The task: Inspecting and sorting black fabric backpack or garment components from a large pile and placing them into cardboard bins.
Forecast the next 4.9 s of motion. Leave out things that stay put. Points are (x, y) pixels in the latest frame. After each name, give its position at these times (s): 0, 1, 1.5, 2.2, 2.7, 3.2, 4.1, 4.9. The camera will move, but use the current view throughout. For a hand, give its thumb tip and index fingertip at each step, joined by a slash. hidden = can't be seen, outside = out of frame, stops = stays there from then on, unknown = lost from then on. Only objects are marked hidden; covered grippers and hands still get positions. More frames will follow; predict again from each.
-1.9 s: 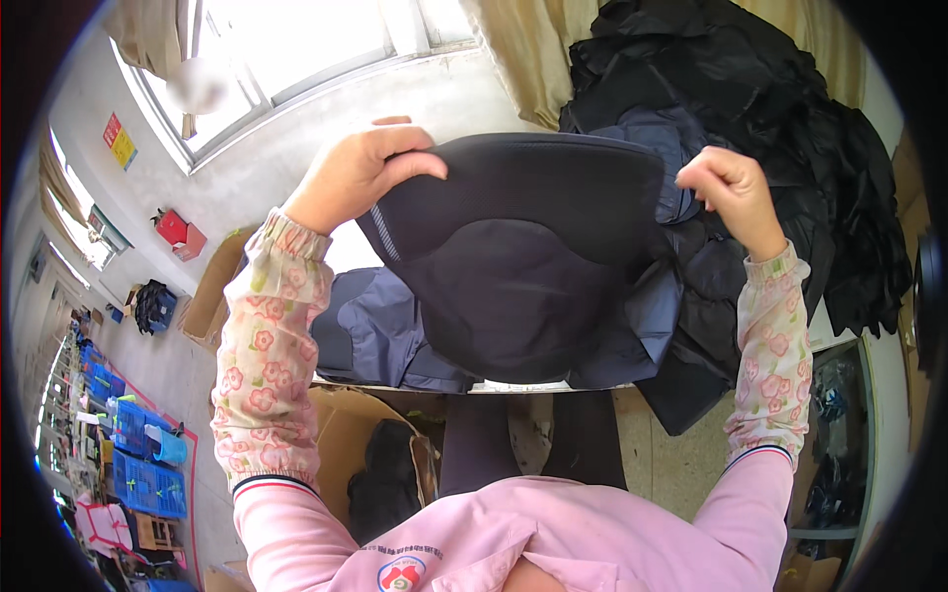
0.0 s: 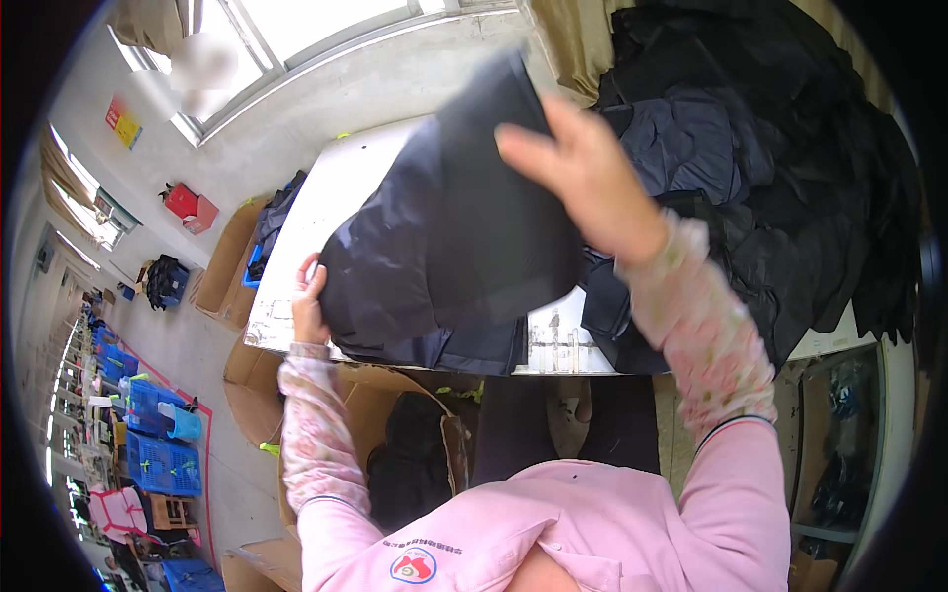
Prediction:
black fabric backpack panel: (444, 229) (449, 305) stops
black fabric backpack panel: (630, 303) (671, 295) (640, 270) (622, 231) (655, 313) (627, 320) (643, 349) (687, 283)
left hand: (322, 269)/(319, 255) (558, 296)/(541, 239) (548, 313)/(549, 272) (577, 211)/(598, 222) (616, 352)/(606, 246) (590, 262)/(600, 227) (607, 264)/(633, 267) (574, 412)/(591, 383)
right hand: (507, 144)/(492, 128) (588, 301)/(585, 278) (650, 221)/(648, 200) (610, 316)/(627, 257) (698, 225)/(678, 211) (629, 380)/(623, 307) (648, 301)/(657, 261) (741, 156)/(718, 151)

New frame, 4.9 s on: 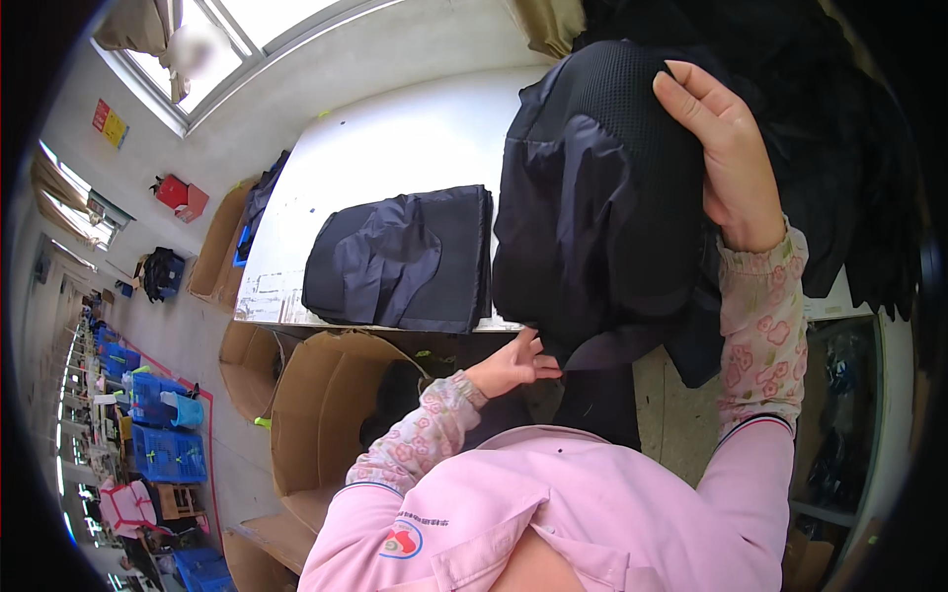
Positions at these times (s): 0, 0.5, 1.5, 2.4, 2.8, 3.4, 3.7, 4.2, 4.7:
black fabric backpack panel: (600, 207) (542, 233) (609, 198) (398, 215) (382, 209) (393, 259) stops
black fabric backpack panel: (659, 197) (659, 197) (659, 197) (659, 197) (659, 197) (659, 197) (659, 197) (605, 209) (626, 233)
left hand: (533, 367)/(552, 339) (520, 238)/(542, 223) (421, 222)/(442, 217) (465, 251)/(477, 256) (278, 217)/(272, 192) (464, 319)/(459, 272) (454, 320)/(452, 276) (444, 300)/(445, 268) (557, 312)/(560, 307)
right hand: (666, 81)/(642, 80) (585, 234)/(591, 239) (720, 82)/(695, 72) (263, 16)/(298, 0) (482, 188)/(492, 160) (463, 233)/(481, 236) (514, 166)/(522, 160) (600, 244)/(608, 212) (699, 309)/(706, 304)

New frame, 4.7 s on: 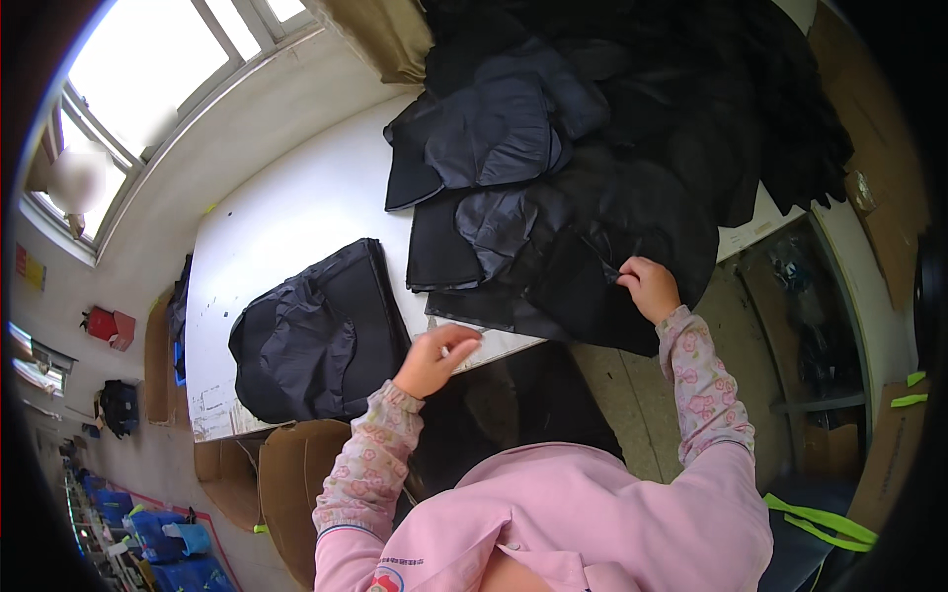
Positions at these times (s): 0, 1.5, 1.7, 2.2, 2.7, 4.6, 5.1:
black fabric backpack panel: (518, 244) (465, 296) (459, 320) (496, 312) (542, 301) (403, 348) (390, 298)
left hand: (476, 346)/(479, 338) (420, 244)/(421, 229) (422, 279)/(455, 254) (562, 314)/(548, 253) (506, 343)/(545, 335) (337, 267)/(347, 248) (316, 259)/(322, 263)
right hand: (622, 285)/(629, 278) (495, 234)/(506, 219) (537, 203)/(526, 179) unknown

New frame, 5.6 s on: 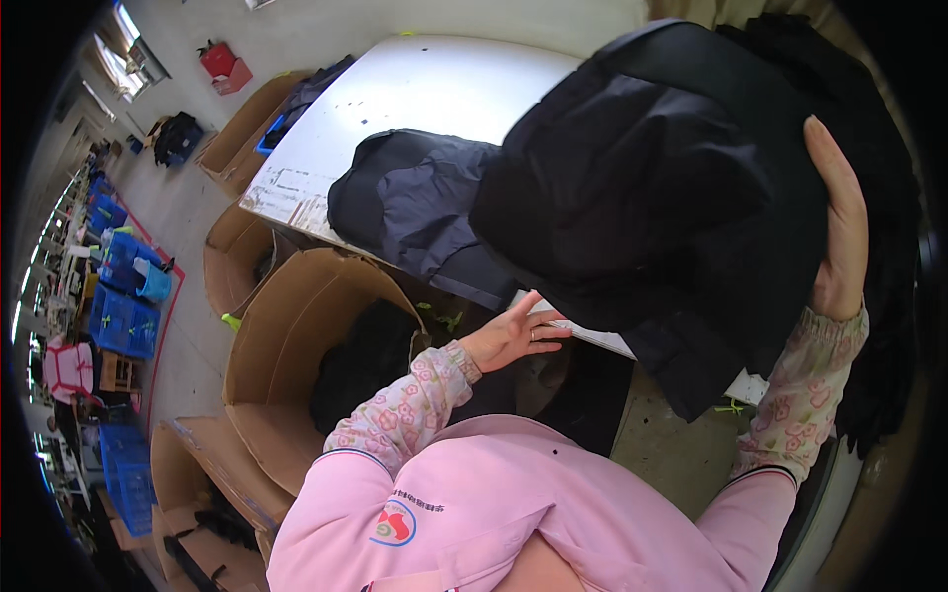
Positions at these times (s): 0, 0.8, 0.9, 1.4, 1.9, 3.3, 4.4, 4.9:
black fabric backpack panel: (652, 192) (585, 280) (583, 287) (673, 221) (540, 126) (439, 206) stops
black fabric backpack panel: hidden (745, 216) (745, 216) hidden hidden (702, 242) (611, 339) (631, 322)
left hand: (511, 321)/(555, 296) (392, 197)/(466, 239) (393, 187)/(456, 210) (514, 176)/(532, 185) (464, 194)/(482, 197) (568, 211)/(585, 200) (649, 290)/(630, 221) (605, 302)/(622, 306)
right hand: (819, 132)/(794, 111) (695, 249)/(695, 242) (722, 244)/(718, 236) (773, 34)/(725, 26) outside (774, 186)/(764, 176) (630, 285)/(629, 268) (722, 236)/(717, 226)

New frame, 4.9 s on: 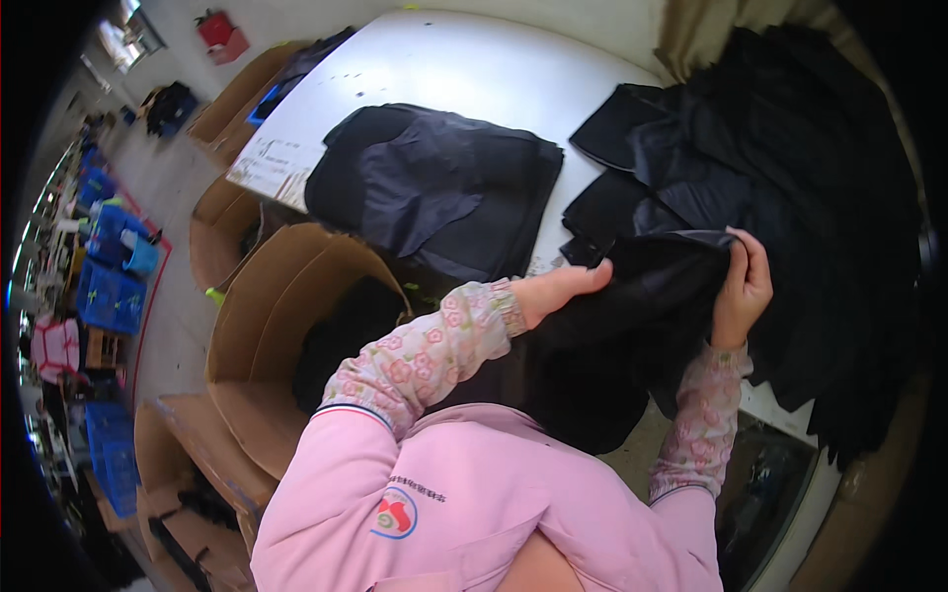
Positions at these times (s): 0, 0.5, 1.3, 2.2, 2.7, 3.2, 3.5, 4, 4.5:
black fabric backpack panel: (630, 318) (609, 271) (619, 284) (703, 264) (667, 207) (569, 275) (617, 247) (370, 203) (458, 115)
left hand: (605, 296)/(622, 301) (599, 279)/(625, 270) (631, 228)/(655, 239) (523, 290)/(541, 268) (602, 250)/(625, 256) (457, 151)/(488, 171) (475, 156)/(486, 156) (507, 224)/(529, 229) (328, 131)/(339, 131)
right hand: (730, 241)/(726, 231) (711, 266)/(725, 230) (672, 275)/(695, 244) (814, 243)/(806, 239) (806, 208)/(789, 202) (725, 262)/(717, 269) (757, 262)/(754, 231) outside (594, 73)/(590, 13)

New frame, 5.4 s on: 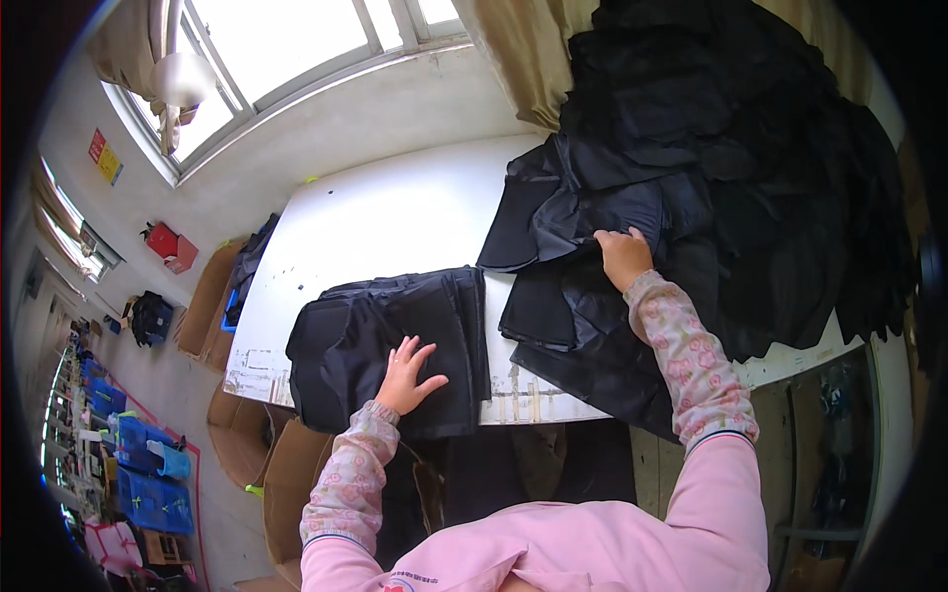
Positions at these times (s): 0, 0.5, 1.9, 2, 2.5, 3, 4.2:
black fabric backpack panel: (592, 219) (568, 375) (553, 378) (558, 384) (607, 412) (548, 399) (520, 335)
left hand: (445, 386)/(434, 348) (520, 341)/(509, 326) (501, 343)/(519, 332) (480, 335)/(508, 329) (545, 502)/(570, 464) (486, 349)/(521, 335) (467, 348)/(520, 338)
right hand: (604, 249)/(601, 245) (627, 332)/(646, 299) (598, 378)/(584, 369) (605, 355)/(596, 352) (586, 270)/(587, 258) (558, 381)/(564, 347) (579, 328)/(589, 322)

